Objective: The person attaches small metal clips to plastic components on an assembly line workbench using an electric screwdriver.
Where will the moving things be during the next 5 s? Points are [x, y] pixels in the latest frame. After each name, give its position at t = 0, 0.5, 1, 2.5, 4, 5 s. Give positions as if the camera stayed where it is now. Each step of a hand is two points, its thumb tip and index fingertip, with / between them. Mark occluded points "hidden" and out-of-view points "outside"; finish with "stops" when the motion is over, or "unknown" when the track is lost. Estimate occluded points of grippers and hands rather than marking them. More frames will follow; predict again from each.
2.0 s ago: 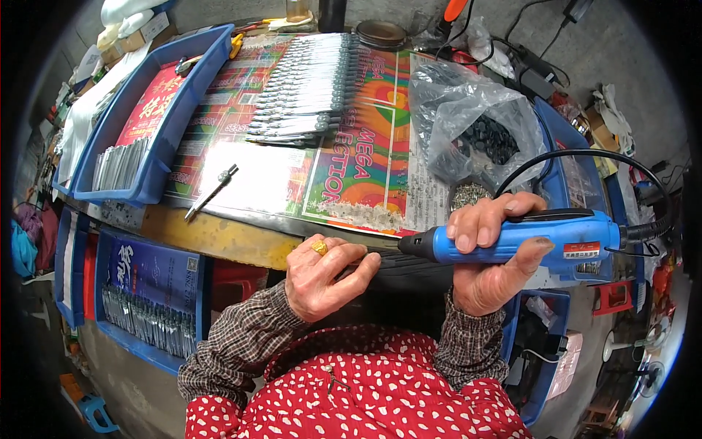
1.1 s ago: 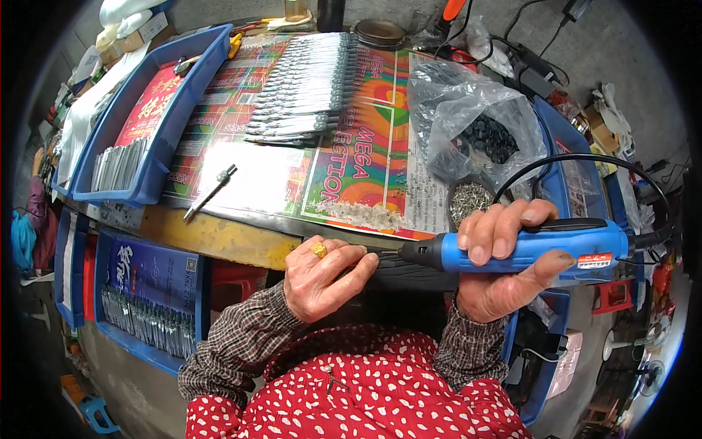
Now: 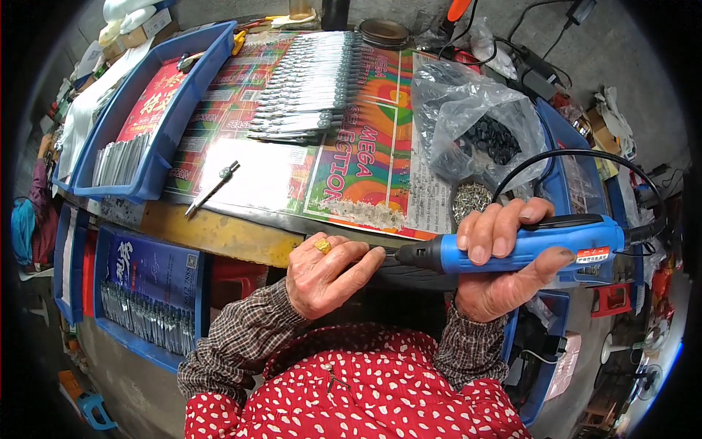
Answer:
blue electric screwdriver: [522, 246] [524, 245] [525, 246] [503, 282] [447, 308] [411, 294]
silver metal piece with dark plastic head: [366, 257] [366, 256] [365, 255] [326, 282] [347, 279] [347, 279]
left hand: [363, 263]/[373, 250] [361, 262]/[376, 249] [361, 264]/[373, 249] [326, 290]/[332, 274] [350, 284]/[352, 289] [353, 284]/[353, 291]
right hand: [578, 264]/[530, 209] [579, 263]/[532, 209] [578, 266]/[534, 210] [543, 321]/[509, 238] [456, 361]/[431, 267] [379, 365]/[371, 256]

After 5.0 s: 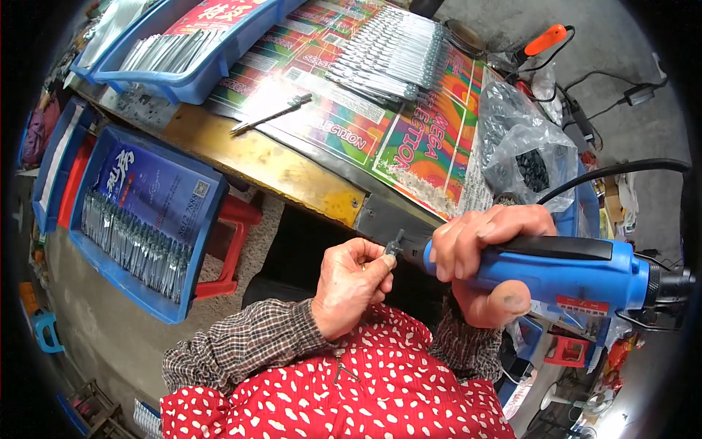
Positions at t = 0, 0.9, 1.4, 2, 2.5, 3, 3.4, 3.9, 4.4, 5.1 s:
blue electric screwdriver: [532, 267] [526, 276] [531, 276] [559, 282] [560, 266] [564, 257] [564, 255] [570, 257] [559, 239] [562, 239]
silver metal piece with dark plastic head: [392, 250] [391, 250] [390, 248] [324, 181] [299, 109] [291, 112] stops
silver metal piece with dark plastic head: [363, 94] [363, 94] [363, 94] [363, 94] [363, 94] [363, 94] [363, 94] [405, 98] [412, 110] [416, 211]
left hand: [393, 257]/[389, 264] [393, 255]/[390, 263] [391, 255]/[389, 262] [318, 190]/[319, 176] [278, 111]/[288, 103] [381, 104]/[389, 93] [403, 102]/[404, 94] [400, 88]/[403, 84] [417, 117]/[427, 103] [413, 218]/[429, 203]
right hand: [478, 332]/[501, 229] [498, 341]/[485, 231] [485, 343]/[495, 229] [535, 320]/[540, 241] [526, 282]/[535, 233] [551, 267]/[535, 225] [553, 264]/[536, 225] [564, 262]/[548, 224] [556, 236]/[543, 206] [578, 249]/[554, 211]

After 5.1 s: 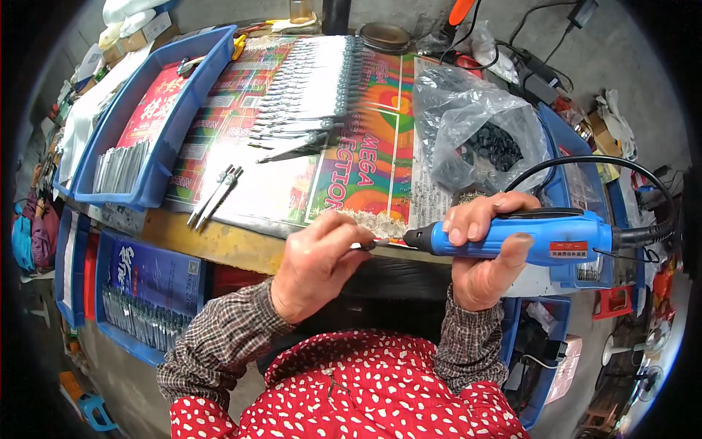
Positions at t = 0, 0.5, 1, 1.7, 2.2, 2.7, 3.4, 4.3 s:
blue electric screwdriver: [513, 236] [519, 248] [519, 253] [528, 260] stops
silver metal piece with dark plastic head: [360, 245] [366, 254] [368, 255] [366, 252] [363, 259] [364, 261] [372, 261] [366, 260]
left hand: [358, 253]/[365, 236] [362, 263]/[367, 254] [364, 262]/[367, 258] [359, 265]/[373, 247] [361, 271]/[374, 256] [361, 273]/[372, 259] [365, 268]/[370, 257] [360, 272]/[379, 253]
right hand: [531, 246]/[501, 201] [558, 269]/[518, 209] [556, 276]/[517, 215] [561, 287]/[520, 220] [547, 278]/[521, 218] [559, 281]/[519, 220] [559, 274]/[518, 216] [556, 273]/[517, 218]

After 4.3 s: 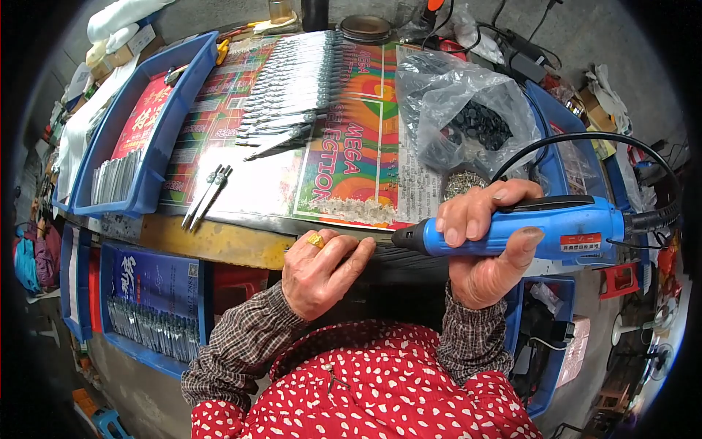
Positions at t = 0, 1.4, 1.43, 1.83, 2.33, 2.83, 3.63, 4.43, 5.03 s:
blue electric screwdriver: [513, 229] [520, 245] [517, 246] [486, 271] [453, 294] [438, 306] [420, 308] [405, 312] [373, 313]
silver metal piece with dark plastic head: [358, 247] [344, 258] [342, 260] [321, 284] [321, 293] [330, 286] stops
left hand: [352, 259]/[369, 239] [339, 261]/[348, 245] [336, 265]/[344, 248] [332, 286]/[338, 277] [337, 292]/[342, 286] [348, 286]/[353, 289] [351, 283]/[353, 290] stops
right hand: [547, 243]/[503, 190] [537, 260]/[513, 199] [538, 262]/[513, 200] [503, 306]/[487, 218] [448, 345]/[448, 246] [426, 362]/[423, 264] [414, 370]/[398, 272] [404, 374]/[374, 263] [365, 376]/[345, 264]

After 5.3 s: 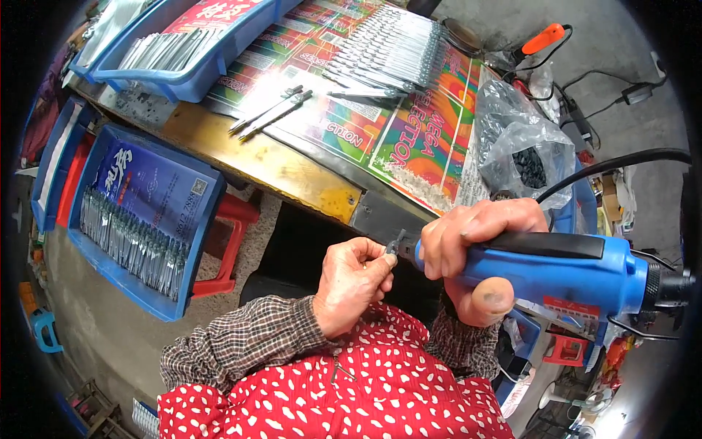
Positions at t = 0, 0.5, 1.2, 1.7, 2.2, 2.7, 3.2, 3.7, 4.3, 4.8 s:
blue electric screwdriver: [524, 266] [547, 292] [558, 269] [559, 259] [562, 258] [559, 246] [552, 228] [561, 239] [563, 250] [565, 251]
silver metal piece with dark plastic head: [392, 249] [388, 260] [302, 115] [305, 109] stops
silver metal piece with dark plastic head: [364, 98] [364, 98] [364, 98] [364, 98] [372, 102] [384, 93] [402, 150] [413, 215] [412, 225] [414, 222]
left hand: [394, 255]/[391, 265] [386, 264]/[389, 264] [282, 129]/[285, 116] [333, 102]/[340, 93] [370, 104]/[367, 92] [378, 100]/[381, 89] [405, 162]/[404, 148] [409, 227]/[427, 216] [403, 231]/[414, 224] [404, 228]/[426, 213]
right hand: [496, 325]/[475, 221] [527, 348]/[518, 252] [522, 288]/[534, 232] [534, 273]/[535, 226] [549, 265]/[536, 225] [538, 241]/[545, 212] [549, 220]/[536, 194] [570, 246]/[553, 207] [592, 279]/[566, 223] [592, 279]/[566, 223]

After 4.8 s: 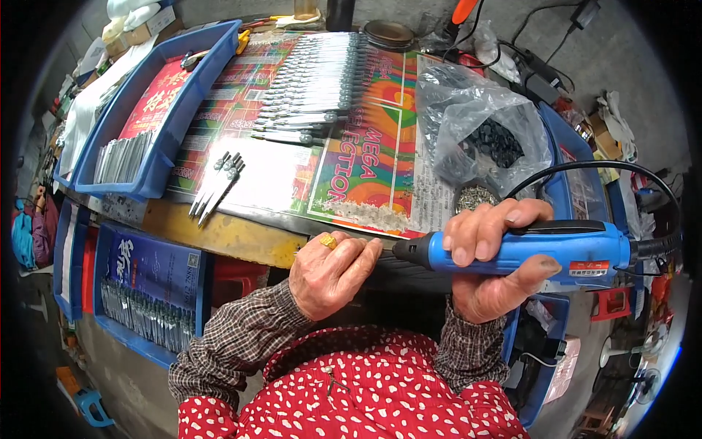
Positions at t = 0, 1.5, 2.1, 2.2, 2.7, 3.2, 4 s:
blue electric screwdriver: [519, 248] [515, 233] [518, 248] [519, 250] [519, 250] [522, 249] [527, 252]
left hand: [362, 258]/[374, 239] [358, 262]/[369, 244] [360, 259]/[365, 248] [361, 259]/[364, 250] [360, 259]/[371, 242] [360, 262]/[372, 249] [363, 257]/[372, 244]
right hand: [562, 276]/[518, 209] [542, 255]/[512, 192] [565, 282]/[521, 209] [566, 284]/[522, 212] [565, 279]/[520, 211] [566, 277]/[524, 211] [567, 280]/[528, 212]

